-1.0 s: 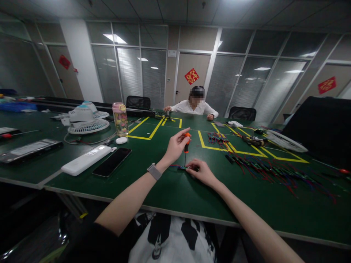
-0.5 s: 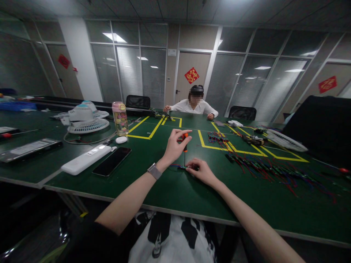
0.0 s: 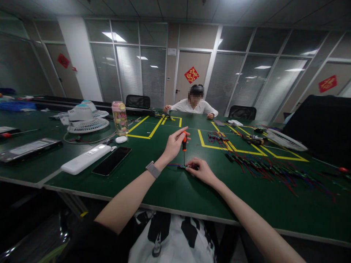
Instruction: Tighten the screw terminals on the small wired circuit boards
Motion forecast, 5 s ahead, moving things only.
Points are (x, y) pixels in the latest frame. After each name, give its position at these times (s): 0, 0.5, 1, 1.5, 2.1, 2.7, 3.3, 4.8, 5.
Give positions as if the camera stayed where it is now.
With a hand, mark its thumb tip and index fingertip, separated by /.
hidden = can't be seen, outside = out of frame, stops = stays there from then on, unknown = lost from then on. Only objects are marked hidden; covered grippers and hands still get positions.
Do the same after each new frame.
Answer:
left hand: (186, 133)/(189, 128) (191, 138)/(192, 131) (190, 137)/(194, 130) (188, 137)/(192, 128) (189, 136)/(193, 130) (187, 135)/(187, 130) (191, 138)/(192, 131) (193, 140)/(193, 130) (190, 136)/(194, 129)

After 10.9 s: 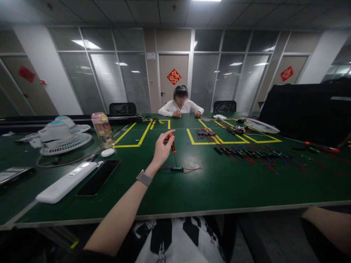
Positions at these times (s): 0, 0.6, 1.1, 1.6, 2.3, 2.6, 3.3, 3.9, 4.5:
left hand: (173, 137)/(175, 131) (175, 137)/(179, 131) (179, 139)/(181, 134) (179, 139)/(183, 133) stops

